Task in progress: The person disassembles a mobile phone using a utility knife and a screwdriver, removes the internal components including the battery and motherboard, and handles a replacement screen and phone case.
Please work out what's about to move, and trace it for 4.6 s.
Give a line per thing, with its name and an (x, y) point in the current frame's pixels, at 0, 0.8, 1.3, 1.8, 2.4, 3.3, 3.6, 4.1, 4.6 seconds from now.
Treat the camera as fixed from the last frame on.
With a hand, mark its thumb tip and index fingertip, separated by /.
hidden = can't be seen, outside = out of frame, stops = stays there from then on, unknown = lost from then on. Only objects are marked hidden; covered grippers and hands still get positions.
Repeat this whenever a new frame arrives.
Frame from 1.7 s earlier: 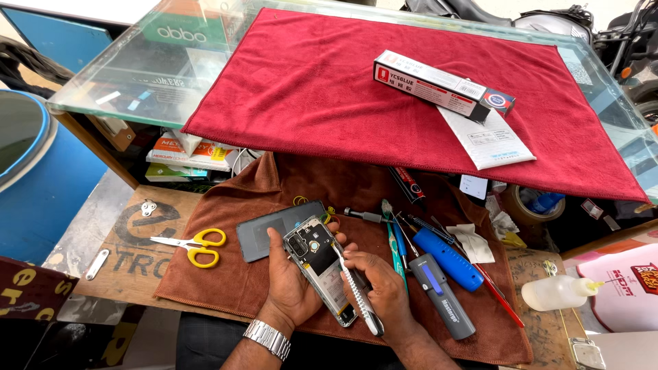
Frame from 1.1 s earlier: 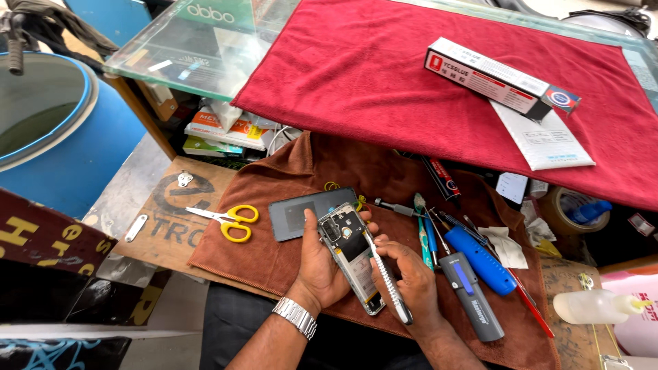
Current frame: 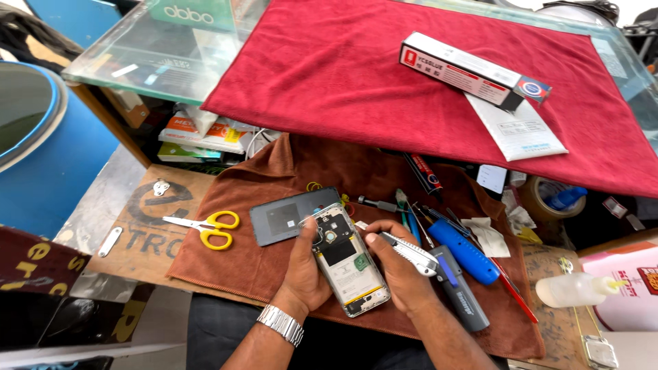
opened smartphone body: (347, 259) (358, 266) (355, 274) (352, 275) (347, 274) (351, 265) (349, 268) stops
silver utility knife: (404, 250) (426, 257) (422, 259) (421, 261) (424, 263) (427, 285) (403, 290) (398, 291) (390, 302)
left hand: (309, 216)/(345, 219) (360, 234)/(335, 206) (373, 248)/(351, 210) (370, 248)/(354, 212) (365, 244)/(347, 210) (351, 235)/(344, 225) (346, 235)/(350, 220) (336, 229)/(357, 227) (339, 231)/(355, 226)
right hand: (370, 235)/(367, 230) (384, 244)/(381, 246) (383, 246)/(377, 251) (387, 246)/(374, 252) (399, 256)/(395, 246) (395, 258)/(400, 253) (371, 266)/(376, 258) (370, 266)/(376, 258) (367, 270)/(370, 261)

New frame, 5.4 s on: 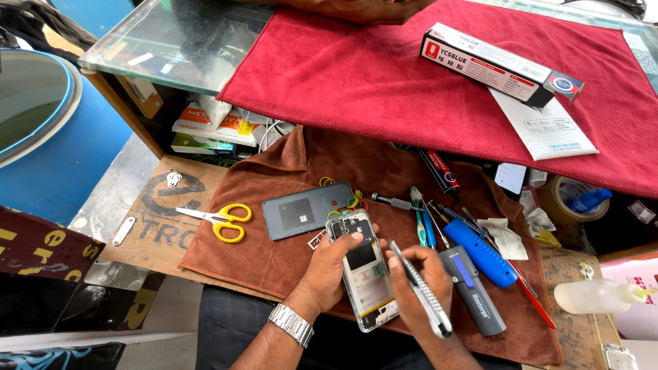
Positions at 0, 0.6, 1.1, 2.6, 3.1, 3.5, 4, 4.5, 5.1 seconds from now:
opened smartphone body: (363, 270) (361, 276) (357, 281) (365, 282) (363, 283) (367, 290) (363, 285) (366, 285) (368, 277)
silver utility knife: (422, 290) (397, 276) (406, 263) stops
left hand: (359, 233)/(372, 224) (362, 241)/(364, 214) (363, 243)/(373, 220) (373, 249)/(375, 225) (370, 248)/(372, 227) (379, 259)/(377, 237) (371, 251)/(373, 228) (374, 252)/(374, 232) (367, 246)/(366, 232)
right hand: (394, 260)/(401, 255) (407, 252)/(403, 232) (383, 265)/(382, 247) (392, 253)/(386, 269) (393, 266)/(388, 259) (406, 253)/(403, 263) (402, 258)/(398, 263) (398, 261)/(394, 263) (413, 254)/(415, 251)

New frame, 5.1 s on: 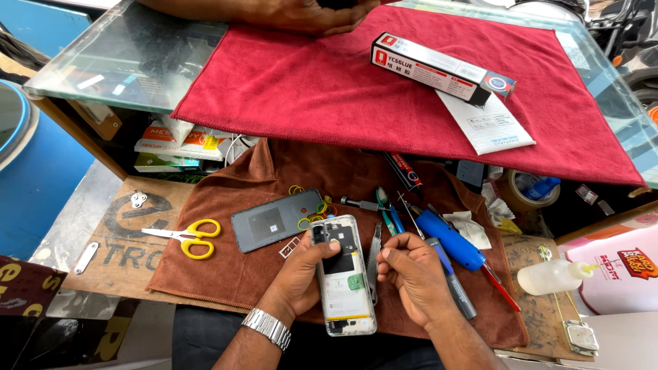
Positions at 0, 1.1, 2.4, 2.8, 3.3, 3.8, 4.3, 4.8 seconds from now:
opened smartphone body: (343, 275) (339, 266) (329, 244) (331, 243) (331, 246) (326, 240) (320, 236) (319, 238)
left hand: (339, 245)/(339, 231) (336, 222)/(336, 210) (319, 226)/(322, 208) (326, 229)/(324, 213) (326, 228)/(324, 212) (327, 231)/(323, 214) (329, 235)/(311, 214) (335, 239)/(314, 217)
right hand: (386, 249)/(387, 246) (369, 246)/(367, 232) (353, 271)/(344, 258) (368, 254)/(372, 235) (365, 259)/(365, 240) (359, 261)/(357, 256) (356, 260)/(362, 258) (355, 262)/(358, 266)

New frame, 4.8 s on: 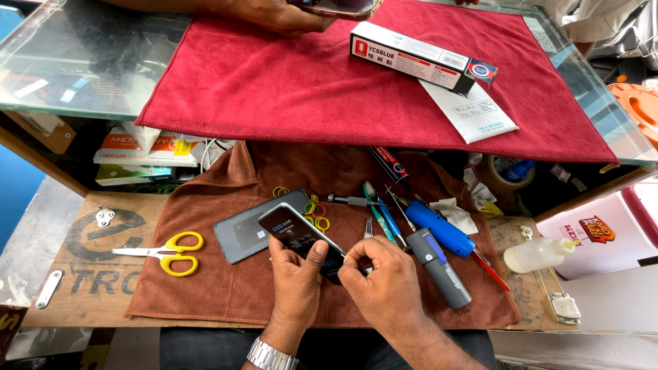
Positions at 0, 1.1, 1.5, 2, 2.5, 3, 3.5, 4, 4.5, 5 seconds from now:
opened smartphone body: (306, 243) (310, 243) (327, 244) (332, 252) (332, 257) (334, 263) (336, 264) (338, 253) (313, 231) (324, 241)
left hand: (323, 243)/(298, 221) (312, 229)/(306, 219) (340, 232)/(325, 213) (351, 239)/(336, 218) (352, 245)/(337, 223) (354, 260)/(338, 230) (354, 292)/(327, 229) (332, 286)/(335, 219) (328, 233)/(315, 219) (336, 250)/(315, 215)
right hand: (346, 264)/(350, 268) (348, 247)/(343, 240) (346, 251)/(336, 237) (349, 244)/(338, 219) (352, 224)/(341, 197) (359, 209)/(348, 207) (364, 227)/(340, 215) (351, 229)/(346, 220) (346, 280)/(334, 238) (346, 263)/(345, 213)

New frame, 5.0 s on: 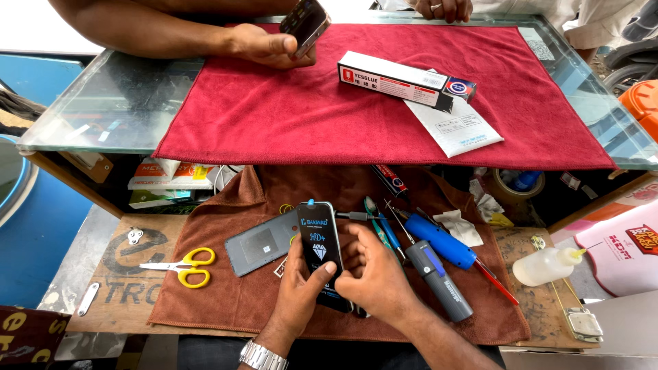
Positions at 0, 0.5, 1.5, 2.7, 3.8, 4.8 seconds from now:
opened smartphone body: (323, 255) (331, 264) (307, 258) (238, 262) (222, 272) (222, 272)
silver phone mid-frame: hidden hidden (331, 266) (331, 248) (288, 276) (302, 283)
left hand: (334, 264)/(317, 230) (354, 282)/(328, 231) (310, 272)/(317, 219) (240, 252)/(226, 223) (258, 274)/(273, 231) (288, 281)/(292, 234)
right hand: (343, 276)/(344, 228) (341, 239)/(330, 209) (368, 238)/(346, 212) (382, 251)/(378, 231) (338, 260)/(340, 257) (313, 269)/(322, 274)

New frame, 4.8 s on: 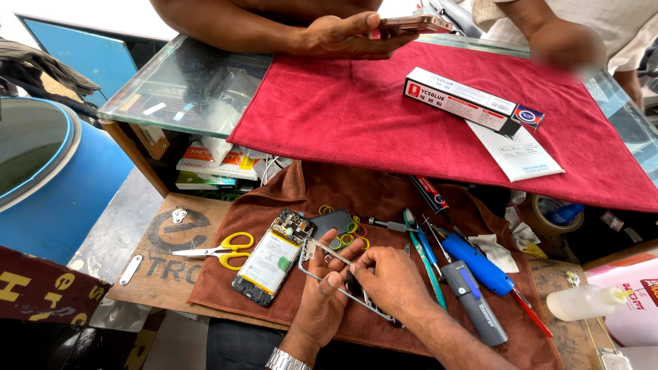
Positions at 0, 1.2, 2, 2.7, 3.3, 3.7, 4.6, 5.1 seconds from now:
silver phone mid-frame: (344, 281) (330, 279) (337, 280) (345, 283) (348, 283) (351, 286) (353, 281) (349, 301)
left hand: (337, 276)/(334, 232) (282, 262)/(326, 234) (305, 268)/(330, 232) (329, 273)/(336, 234) (332, 277)/(336, 237) (330, 275)/(337, 241) (244, 242)/(261, 221) (289, 283)/(250, 233)
right hand: (352, 268)/(359, 275) (388, 314)/(384, 308) (365, 276)/(368, 275) (363, 275)/(368, 279) (362, 274)/(370, 280) (362, 275)/(370, 278) (380, 332)/(378, 258) (392, 324)/(353, 260)

